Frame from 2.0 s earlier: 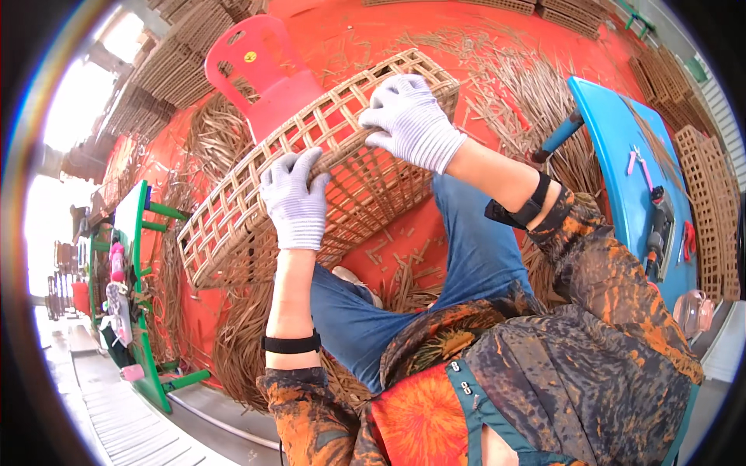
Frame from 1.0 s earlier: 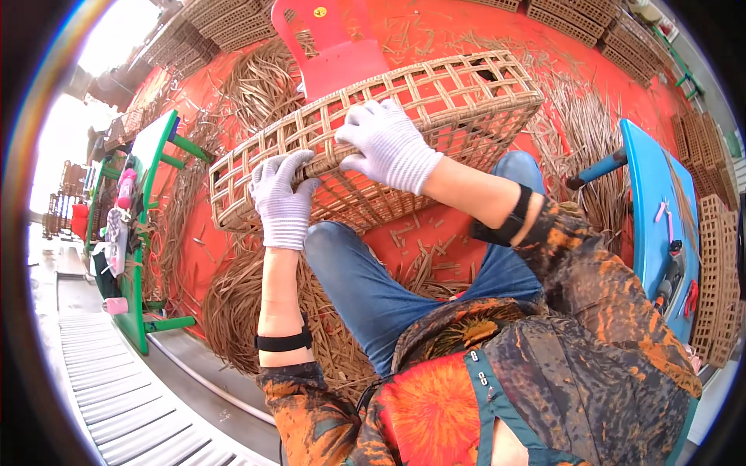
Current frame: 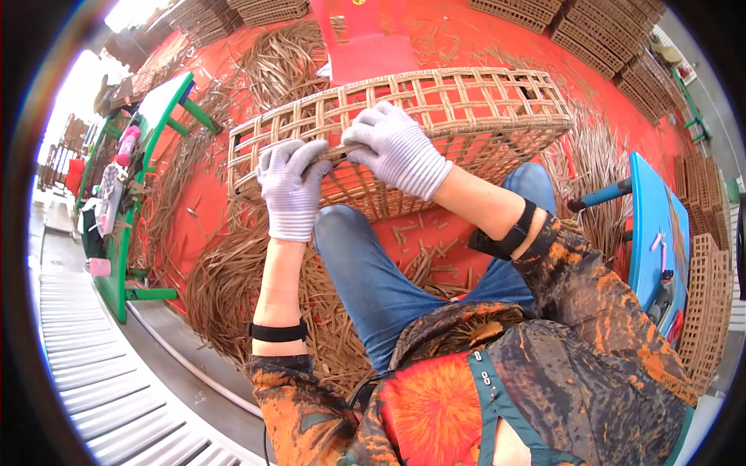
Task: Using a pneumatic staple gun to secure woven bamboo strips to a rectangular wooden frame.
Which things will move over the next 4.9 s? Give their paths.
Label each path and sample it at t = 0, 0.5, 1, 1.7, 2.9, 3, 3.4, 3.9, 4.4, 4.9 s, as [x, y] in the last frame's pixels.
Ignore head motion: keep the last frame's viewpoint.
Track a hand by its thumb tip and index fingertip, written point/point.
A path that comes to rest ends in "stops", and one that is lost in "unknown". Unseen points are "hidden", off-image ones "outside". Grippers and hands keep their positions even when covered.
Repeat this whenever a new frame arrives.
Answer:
left hand: [323, 167]/[318, 150] [300, 178]/[292, 162] [267, 196]/[256, 177] [242, 162]/[237, 157] [260, 127]/[266, 122] [257, 123]/[262, 120] [315, 114]/[330, 96] [314, 118]/[324, 101] [333, 109]/[334, 99] [376, 99]/[378, 86]
right hand: [352, 157]/[348, 141] [317, 167]/[319, 156] [294, 180]/[290, 166] [349, 92]/[354, 75] [330, 109]/[339, 103] [355, 105]/[358, 94] [387, 100]/[392, 89] [379, 96]/[387, 94] [374, 96]/[384, 96] [435, 90]/[432, 84]

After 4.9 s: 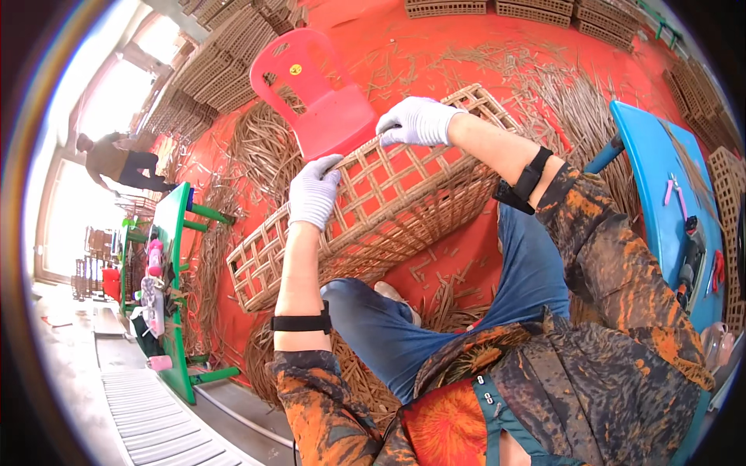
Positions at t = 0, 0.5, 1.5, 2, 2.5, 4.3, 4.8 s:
woven rectangular basket frame: [375, 204] [386, 192] [366, 206] [380, 193] [370, 208] [398, 184] [385, 195]
left hand: [338, 171]/[336, 158] [339, 155]/[340, 151] [341, 156]/[343, 158] [327, 157]/[329, 157] [334, 157]/[338, 157] [316, 152]/[316, 157] [336, 153]/[332, 148]
right hand: [382, 143]/[381, 135] [381, 126]/[383, 125] [434, 107]/[435, 108] [419, 110]/[418, 109] [424, 109]/[428, 108] [607, 91]/[617, 82] [449, 90]/[443, 77]

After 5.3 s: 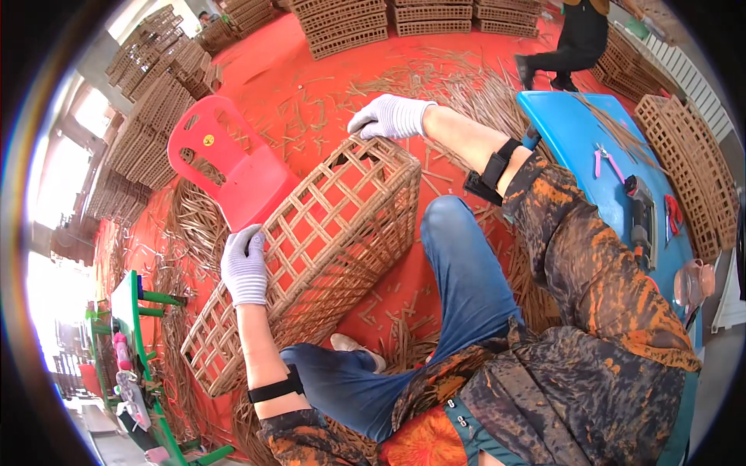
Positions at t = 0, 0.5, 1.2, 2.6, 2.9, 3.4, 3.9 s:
woven rectangular basket frame: [317, 256] [308, 257] [307, 279] [289, 277] [291, 280] [314, 246] [318, 244]
left hand: [258, 234]/[256, 227] [251, 235]/[250, 228] [251, 239]/[250, 235] [245, 349]/[228, 339] [243, 346]/[227, 337] [256, 326]/[244, 317] [250, 330]/[238, 317]
right hand: [362, 135]/[350, 131] [345, 145]/[339, 140] [331, 196]/[323, 183] [280, 302]/[263, 296] [278, 302]/[264, 300] [264, 312]/[258, 308] [387, 187]/[374, 169]

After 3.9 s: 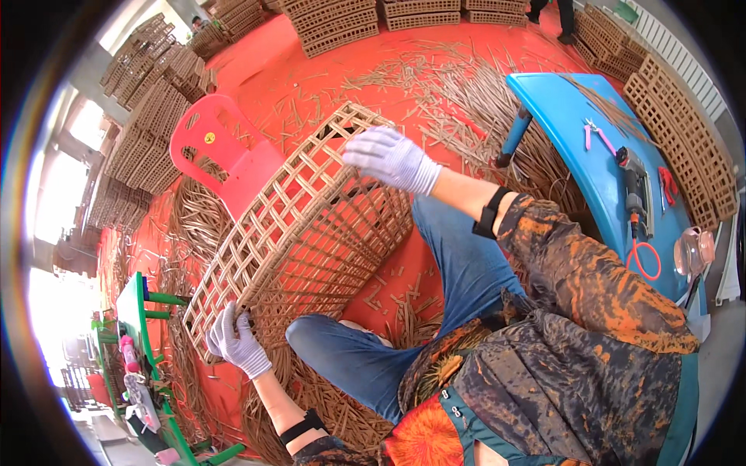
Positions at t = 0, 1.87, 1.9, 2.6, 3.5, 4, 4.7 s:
left hand: [242, 316]/[230, 304] [180, 301]/[188, 294] [179, 302]/[187, 296] [192, 319]/[192, 319] [192, 308]/[190, 307] [234, 246]/[233, 225] [299, 252]/[277, 219]
right hand: [362, 174]/[346, 157] [423, 103]/[426, 102] [419, 104]/[422, 102] [384, 97]/[392, 100] [374, 101]/[382, 107] [374, 105]/[383, 111] [373, 127]/[384, 131]

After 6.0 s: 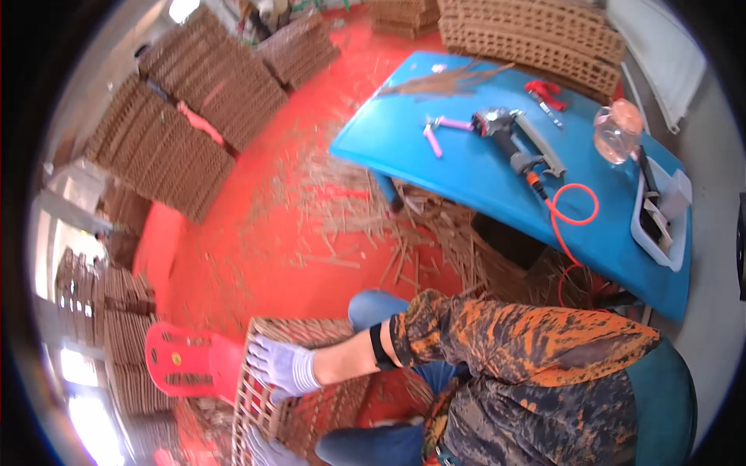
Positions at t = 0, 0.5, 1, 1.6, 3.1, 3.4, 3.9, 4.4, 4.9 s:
woven rectangular basket frame: [291, 396] [286, 393] [296, 393] [283, 395] [267, 427] [272, 430] [274, 434] stops
grey pneumatic staple gun: [515, 142] [515, 142] [515, 142] [509, 122] [187, 355] [193, 365] [204, 366] [196, 388] [200, 382]
left hand: [269, 435]/[250, 427] [268, 437]/[248, 426] [264, 428]/[247, 419] [272, 425]/[251, 417] [246, 400]/[233, 389] [245, 396]/[240, 389] stops
right hand: [275, 398]/[251, 364] [340, 308]/[339, 293] [434, 195]/[437, 182] [504, 143]/[510, 114] [221, 356]/[221, 328] [229, 365]/[224, 334] [244, 362]/[230, 340] [231, 387]/[224, 352] [235, 380]/[227, 346]

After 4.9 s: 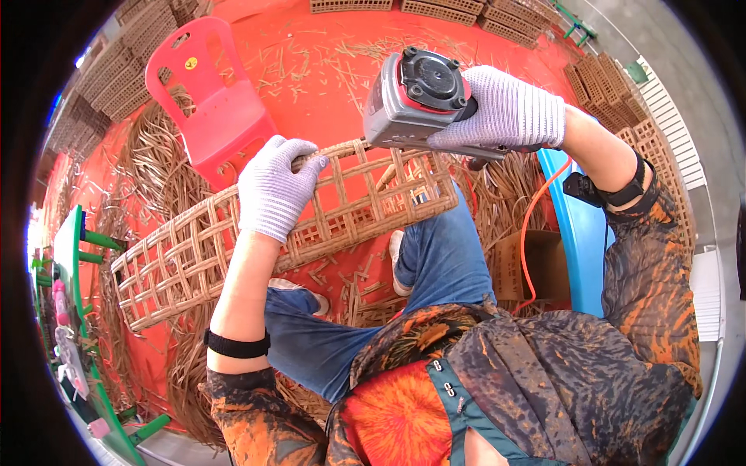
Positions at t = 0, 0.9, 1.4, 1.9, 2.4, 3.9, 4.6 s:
woven rectangular basket frame: [289, 227] [289, 228] [290, 229] [292, 228] [291, 225] [255, 230] [238, 242]
grey pneumatic staple gun: [429, 105] [420, 112] [421, 110] [420, 113] [416, 115] [93, 220] [106, 261]
left hand: [320, 161]/[309, 151] [323, 162]/[311, 152] [321, 163]/[309, 154] [320, 162]/[309, 154] [319, 159]/[309, 152] [174, 227]/[167, 211] [181, 213]/[177, 203]
right hand: [434, 145]/[434, 116] [434, 148]/[430, 120] [430, 140]/[427, 112] [423, 139]/[425, 115] [421, 136]/[430, 118] [173, 178]/[203, 152] [186, 227]/[208, 202]

